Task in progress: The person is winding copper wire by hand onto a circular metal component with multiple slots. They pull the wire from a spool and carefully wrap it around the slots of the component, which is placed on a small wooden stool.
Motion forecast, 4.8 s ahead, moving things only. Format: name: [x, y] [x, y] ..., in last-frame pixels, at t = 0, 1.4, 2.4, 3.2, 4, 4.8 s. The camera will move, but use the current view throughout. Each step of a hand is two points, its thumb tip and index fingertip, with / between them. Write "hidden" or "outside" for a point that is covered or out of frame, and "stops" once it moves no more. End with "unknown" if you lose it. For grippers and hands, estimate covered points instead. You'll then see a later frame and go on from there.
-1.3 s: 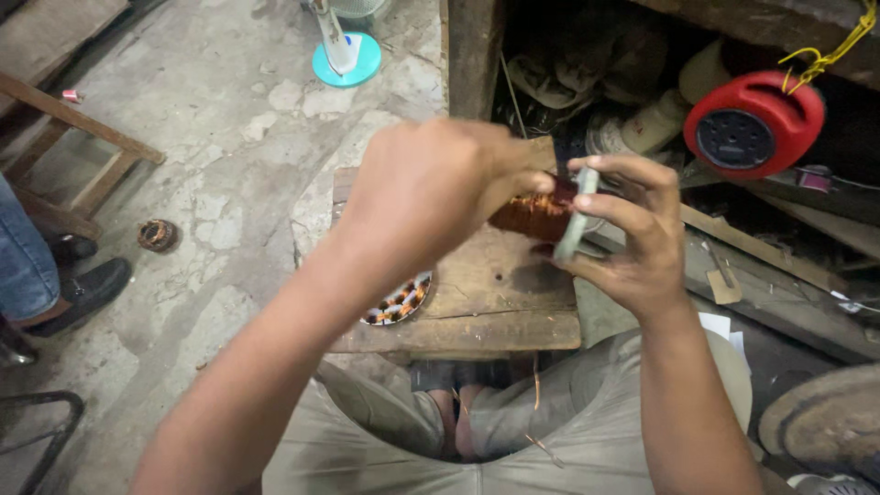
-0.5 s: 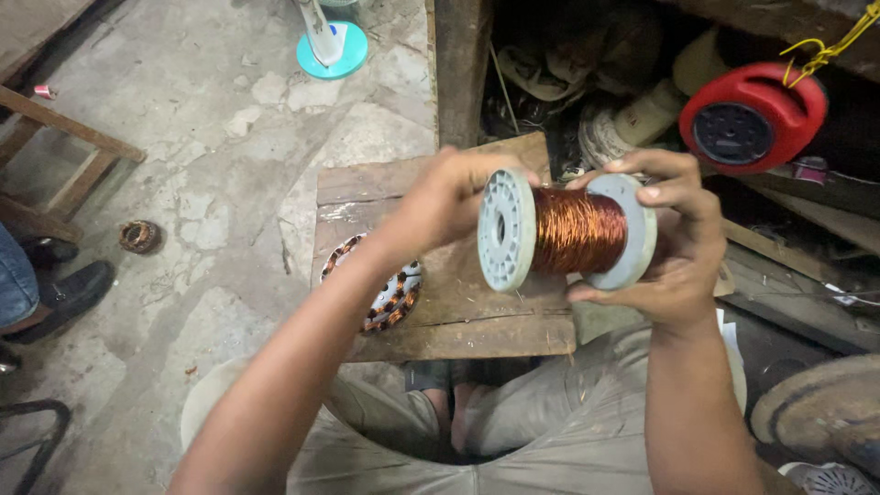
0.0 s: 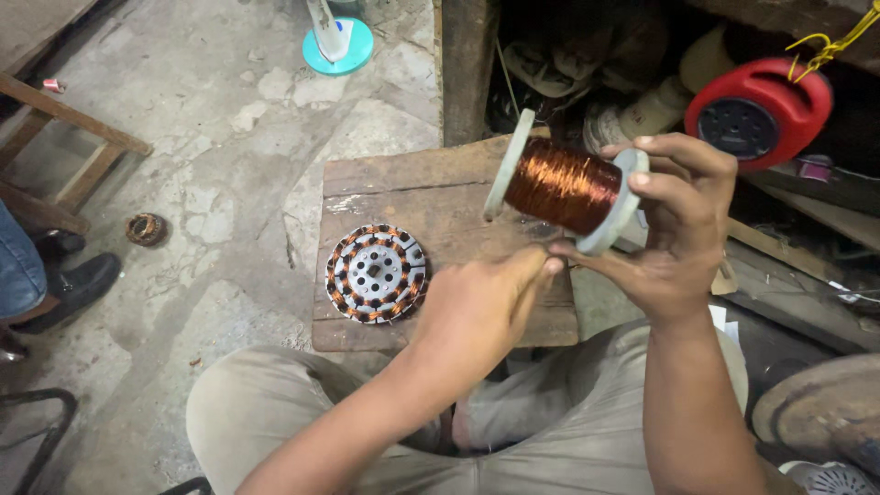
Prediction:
grey spool of copper wire: [564, 186] [540, 264] [534, 210] [584, 222] [651, 142] [582, 200]
thin copper wire strand: hidden [500, 206] [548, 147] hidden [617, 195] [680, 172]
left hand: [549, 277]/[540, 277] [505, 188]/[510, 186] [536, 107]/[499, 100] [647, 185]/[661, 179] [598, 243]/[584, 238] [640, 152]/[603, 153]
right hand: [552, 259]/[635, 176] [562, 329]/[587, 215] [542, 278]/[581, 193] [571, 249]/[608, 156] [619, 221]/[738, 125] [586, 254]/[618, 166]

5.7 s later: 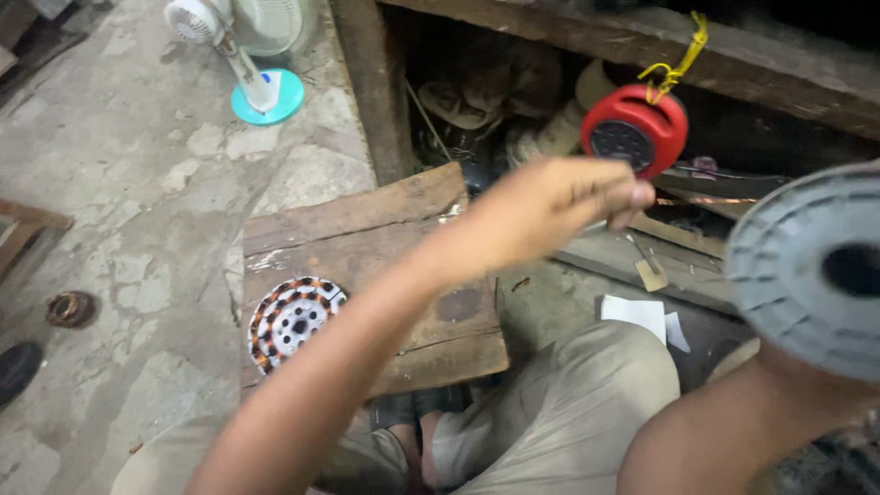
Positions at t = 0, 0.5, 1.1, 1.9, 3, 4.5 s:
grey spool of copper wire: [825, 275] outside [584, 187] [459, 281] [414, 213] [387, 196]
thin copper wire strand: [694, 202] [788, 235] hidden hidden hidden [335, 318]
left hand: [647, 192]/[616, 220] [612, 274]/[613, 288] [512, 380]/[500, 377] [437, 233]/[450, 220] [411, 282]/[401, 285] [339, 354]/[259, 280]
right hand: outside outside [591, 256]/[670, 150] [523, 341]/[509, 206] [400, 253]/[446, 191] [341, 333]/[335, 315]

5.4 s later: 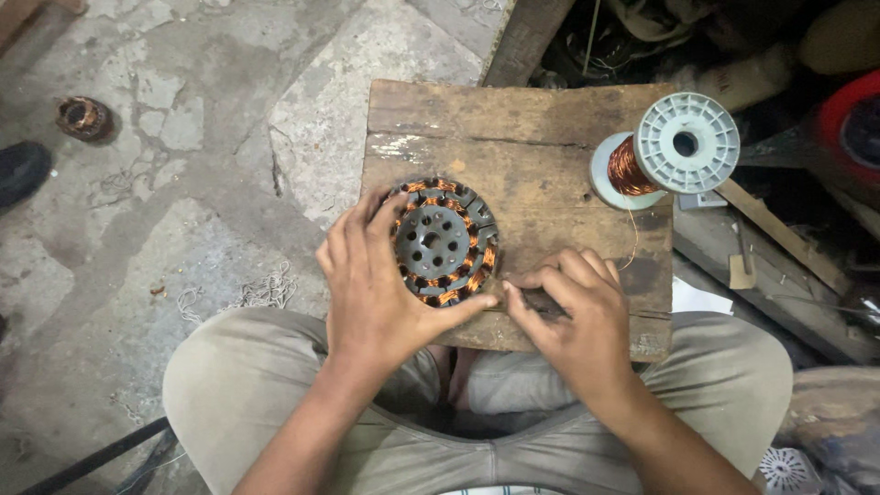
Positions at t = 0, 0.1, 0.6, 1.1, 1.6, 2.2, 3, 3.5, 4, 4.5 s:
thin copper wire strand: [503, 282] [509, 281] [555, 257] [487, 288] [498, 292] [546, 267] [528, 306] [522, 290] [503, 258] [550, 315]
left hand: [488, 305]/[394, 195] [490, 302]/[389, 194] [479, 300]/[413, 203] [488, 321]/[442, 197] [482, 300]/[427, 188] [479, 301]/[429, 187] [481, 298]/[420, 186] [488, 308]/[426, 189] [475, 303]/[433, 191] [475, 304]/[432, 204]
right hand: [509, 292]/[523, 284] [515, 288]/[530, 283] [557, 269]/[576, 250] [492, 300]/[495, 286] [503, 307]/[514, 299] [546, 278]/[568, 257] [530, 313]/[550, 308] [527, 326]/[542, 282] [510, 268]/[523, 255] [559, 336]/[562, 313]

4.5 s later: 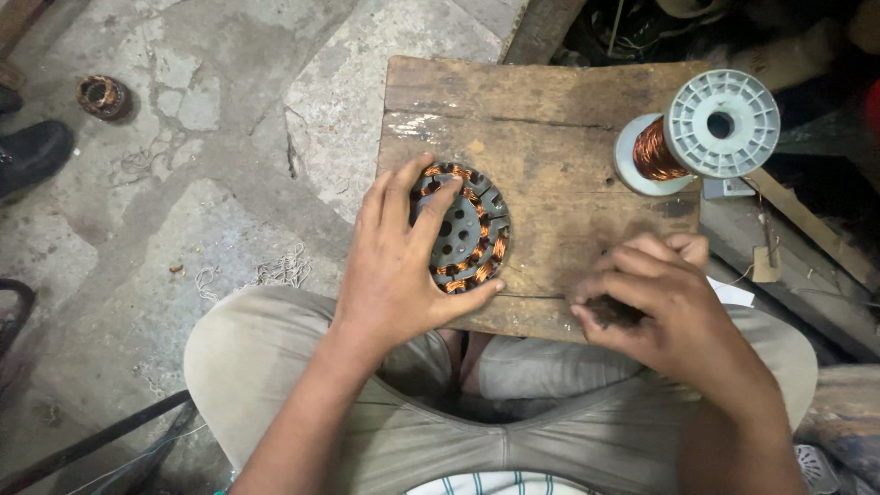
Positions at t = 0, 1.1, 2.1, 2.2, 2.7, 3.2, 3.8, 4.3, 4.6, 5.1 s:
thin copper wire strand: [569, 302] [526, 283] [578, 241] [586, 237] [538, 261] [499, 280] [567, 256] [506, 266] [506, 290] [563, 251]
right hand: [578, 324]/[582, 300] [537, 298]/[543, 287] [586, 249]/[598, 240] [591, 245]/[604, 236] [546, 283]/[557, 246] [504, 293]/[514, 282] [573, 267]/[598, 267] [515, 288]/[528, 257] [517, 308]/[529, 298] [566, 263]/[587, 261]

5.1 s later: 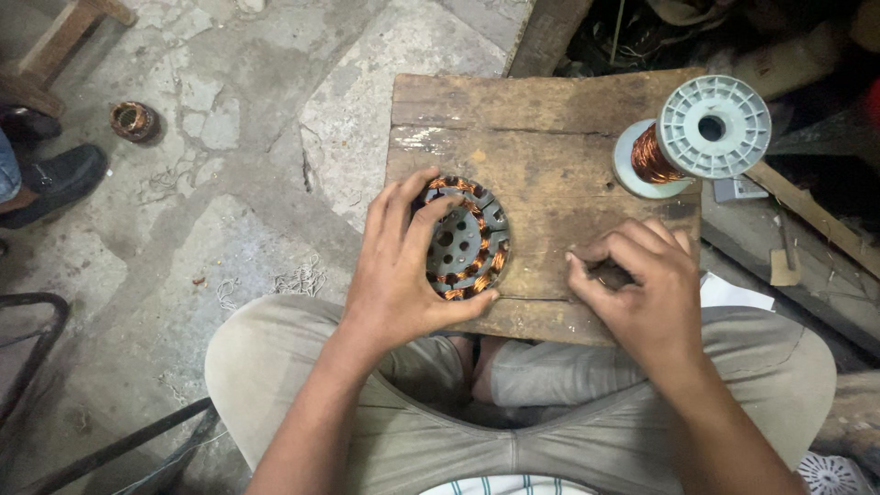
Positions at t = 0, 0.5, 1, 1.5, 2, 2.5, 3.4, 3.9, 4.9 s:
thin copper wire strand: [568, 253] [562, 254] [555, 246] [558, 242] [531, 264] [504, 287] [516, 264] [513, 290] [514, 252]
right hand: [571, 264]/[592, 262] [569, 263]/[583, 259] [566, 257]/[580, 253] [563, 256]/[579, 257] [600, 316]/[614, 280] [515, 298]/[522, 285] [527, 289]/[531, 256] [524, 301]/[534, 288] [522, 263]/[530, 253]

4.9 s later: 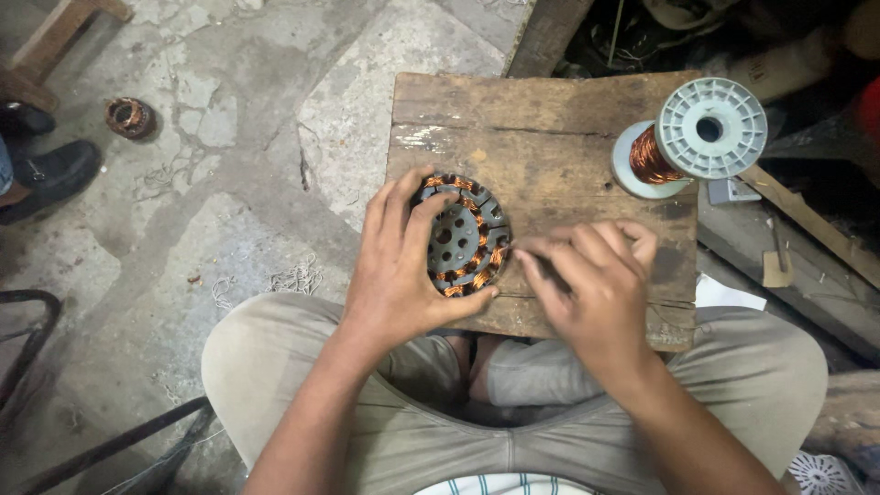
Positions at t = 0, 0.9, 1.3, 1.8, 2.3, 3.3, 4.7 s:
thin copper wire strand: [513, 249] [534, 290] [602, 248] [513, 256] [521, 291] hidden hidden
right hand: [521, 260]/[529, 249] [542, 306]/[558, 298] [604, 260]/[630, 260] [524, 267]/[533, 255] [525, 300]/[543, 291] [548, 283]/[557, 248] [542, 299]/[551, 258]

